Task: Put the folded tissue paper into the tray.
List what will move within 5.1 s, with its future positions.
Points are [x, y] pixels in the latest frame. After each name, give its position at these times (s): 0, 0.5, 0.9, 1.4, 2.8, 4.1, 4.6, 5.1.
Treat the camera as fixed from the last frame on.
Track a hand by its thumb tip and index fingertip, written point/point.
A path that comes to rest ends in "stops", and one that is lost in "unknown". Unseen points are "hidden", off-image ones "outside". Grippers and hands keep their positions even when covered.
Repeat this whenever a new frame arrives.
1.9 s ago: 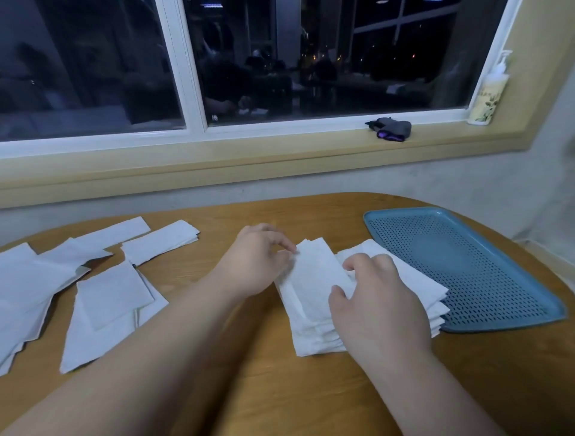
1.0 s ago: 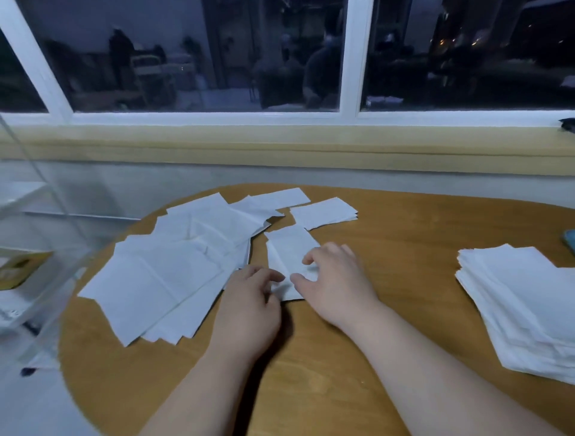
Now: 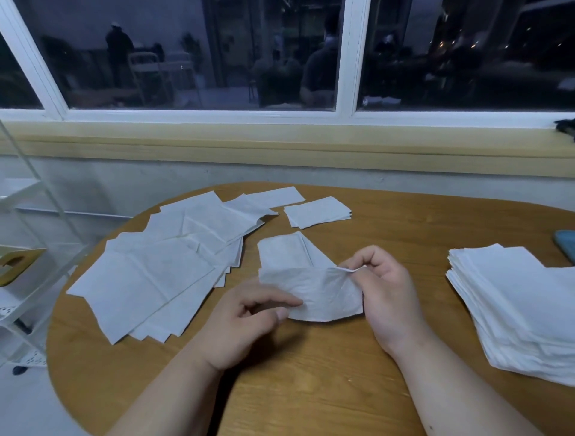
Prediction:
folded white tissue: [314, 293] [299, 348] [295, 354] [297, 357] [292, 364] hidden hidden hidden
folded white tissue: [286, 254] [286, 254] [286, 254] [286, 254] [340, 307] [307, 357] stops
folded white tissue: hidden hidden hidden hidden [289, 276] [289, 276] [289, 276] [301, 277]
left hand: [288, 311]/[303, 306] [261, 352]/[286, 345] [254, 356]/[287, 346] [256, 354]/[288, 343] [260, 318]/[267, 266] [268, 356]/[296, 346] [271, 355]/[296, 343] [272, 353]/[296, 340]
right hand: [351, 275]/[347, 273] [324, 282]/[314, 277] [300, 294]/[295, 280] [302, 282]/[319, 285] [346, 283]/[351, 273] [333, 279]/[337, 283] [335, 271]/[338, 285] [340, 268]/[347, 280]

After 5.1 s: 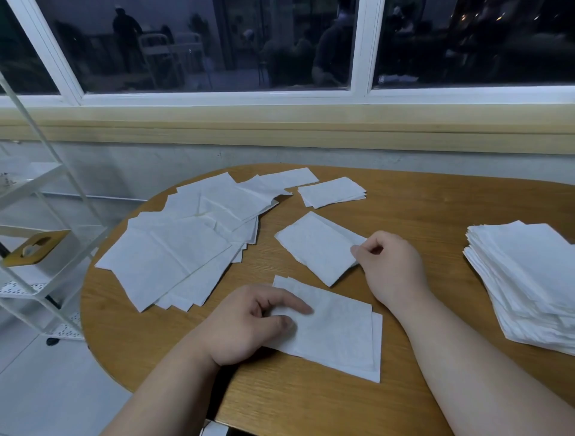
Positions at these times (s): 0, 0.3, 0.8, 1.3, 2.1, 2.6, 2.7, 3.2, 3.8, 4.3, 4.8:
folded white tissue: [319, 249] [344, 241] [357, 246] [332, 331] [325, 340] [325, 333] [325, 333] [327, 333] [324, 333] [325, 331] [323, 335]
folded white tissue: hidden [316, 248] [316, 248] [316, 248] [315, 250] [318, 245] [320, 247] [324, 261] [325, 260] [353, 254] [364, 272]
left hand: [290, 321]/[313, 310] [292, 322]/[313, 311] [292, 312]/[314, 283] [277, 284]/[290, 240] [296, 328]/[312, 314] [294, 322]/[314, 308] [292, 320]/[313, 308] [290, 322]/[313, 308] [290, 323]/[313, 307] [289, 323]/[312, 307] [294, 304]/[312, 275]
right hand: [356, 244]/[362, 257] [372, 230]/[373, 241] [380, 241]/[371, 219] [354, 312]/[339, 288] [350, 265]/[345, 252] [352, 252]/[346, 256] [353, 253]/[348, 258] [355, 277]/[338, 276] [357, 263]/[367, 280] [377, 249]/[386, 235] [395, 261]/[393, 229]

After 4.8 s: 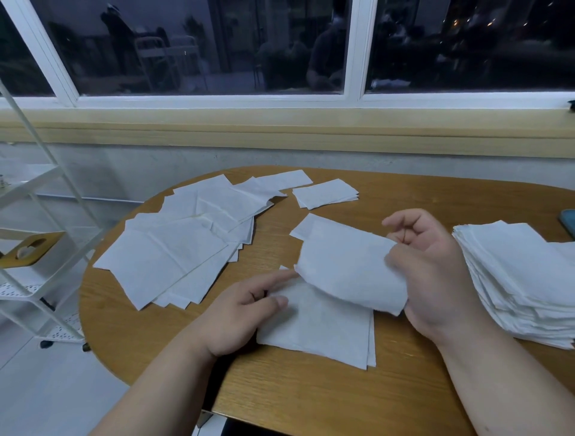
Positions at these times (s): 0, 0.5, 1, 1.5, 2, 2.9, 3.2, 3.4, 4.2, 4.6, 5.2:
folded white tissue: [352, 267] [318, 323] [320, 322] [309, 306] [316, 307] hidden hidden hidden hidden hidden hidden
folded white tissue: [306, 227] [306, 227] [306, 227] [326, 234] [347, 241] [315, 311] [317, 325] [338, 341] [431, 287] [431, 271] [431, 271]
left hand: [288, 300]/[306, 272] [268, 275]/[286, 242] [294, 323]/[308, 307] [288, 312]/[300, 294] [283, 308]/[304, 297] [293, 314]/[308, 294] [289, 314]/[307, 292] [309, 314]/[332, 303] [402, 262]/[416, 247] [358, 237]/[361, 233] [286, 221]/[293, 222]
right hand: [383, 259]/[381, 228] [354, 303]/[343, 284] [356, 301]/[350, 286] [349, 251]/[346, 250] [387, 242]/[380, 234] [364, 307]/[346, 300] [346, 303]/[345, 271] [358, 318]/[363, 308] [441, 311]/[452, 287] [393, 267]/[394, 257] [305, 208]/[314, 205]

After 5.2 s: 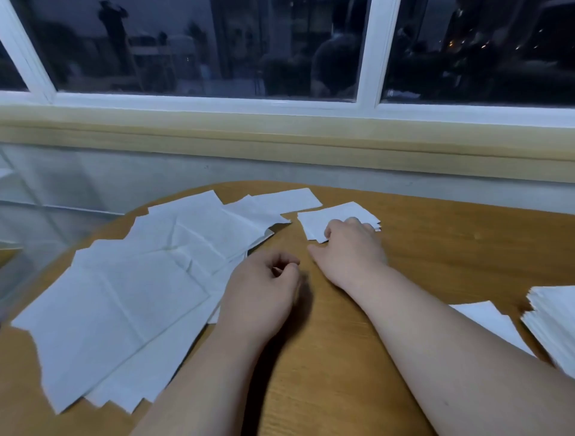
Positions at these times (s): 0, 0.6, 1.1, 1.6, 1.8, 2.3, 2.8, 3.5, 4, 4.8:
folded white tissue: [338, 220] [335, 223] [361, 233] [342, 247] [312, 283] [307, 342] [305, 381] hidden hidden hidden
folded white tissue: hidden [326, 248] [326, 248] [326, 248] [326, 248] [336, 281] [332, 323] outside outside outside
large white tissue: hidden hidden hidden hidden hidden hidden hidden hidden [202, 245] [225, 234]
left hand: [291, 265]/[302, 268] [298, 254]/[304, 249] [321, 252]/[337, 242] [311, 277]/[330, 252] [278, 288]/[310, 275] [266, 327]/[307, 329] [250, 396]/[286, 398] [263, 422]/[296, 381] [223, 384]/[257, 372] [183, 377]/[214, 361]
right hand: [315, 242]/[326, 237] [356, 232]/[352, 245] [410, 242]/[380, 234] [388, 248]/[357, 244] [386, 264]/[374, 260] [370, 287]/[353, 284] [374, 312]/[370, 327] [328, 405]/[333, 421] [317, 400]/[319, 404] [280, 222]/[276, 229]

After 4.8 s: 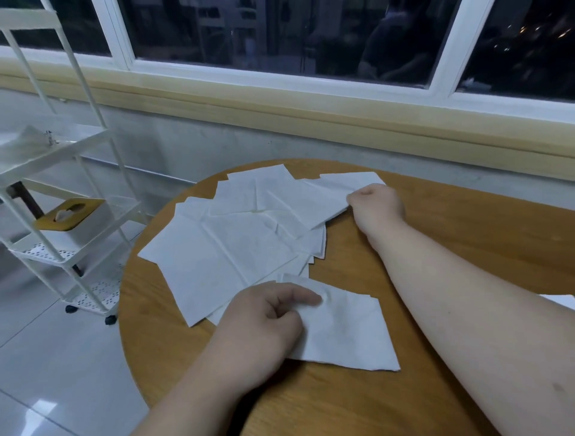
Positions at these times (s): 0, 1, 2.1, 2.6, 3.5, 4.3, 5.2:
folded white tissue: [337, 325] outside outside outside hidden hidden hidden
large white tissue: [310, 203] outside outside outside [345, 362] [429, 340] [379, 308]
folded white tissue: [352, 181] [352, 181] [352, 181] [352, 181] [352, 181] [352, 181] [368, 203]
left hand: [291, 315]/[322, 305] [336, 381]/[339, 335] outside/[473, 430] outside [303, 319]/[290, 321] [377, 343]/[388, 329] [327, 306]/[354, 298]
right hand: [358, 199]/[353, 205] outside outside outside [361, 318]/[356, 295] [425, 317]/[428, 303] [369, 210]/[370, 213]

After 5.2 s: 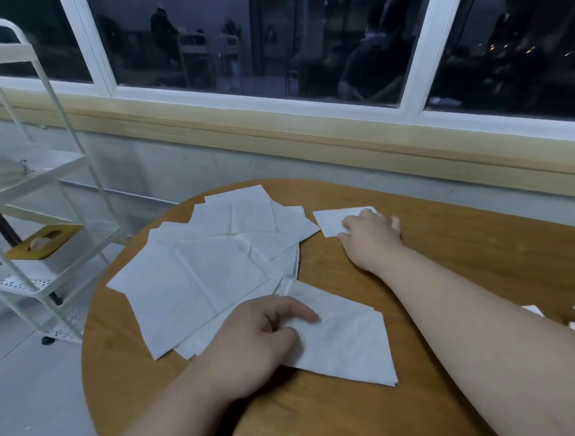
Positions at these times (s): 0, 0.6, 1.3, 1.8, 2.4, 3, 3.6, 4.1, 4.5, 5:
large white tissue: [337, 334] [333, 360] hidden hidden hidden hidden hidden hidden hidden hidden
folded white tissue: [343, 220] [369, 307] [344, 355] outside outside [382, 412] hidden hidden hidden hidden
folded white tissue: [216, 331] [216, 331] [216, 331] [216, 331] [304, 386] outside outside outside [398, 428] [399, 435]
left hand: [295, 332]/[320, 323] [297, 359]/[320, 342] [338, 370]/[343, 329] [218, 432]/[274, 423] outside [308, 417]/[362, 404] outside/[348, 337] outside/[381, 367] outside/[396, 396] outside/[386, 429]
right hand: [343, 228]/[345, 231] [392, 340]/[388, 354] [335, 391]/[332, 396] [396, 356]/[381, 341] outside/[299, 397] outside [469, 435]/[446, 424] outside [455, 427]/[433, 422] [460, 426]/[473, 348]

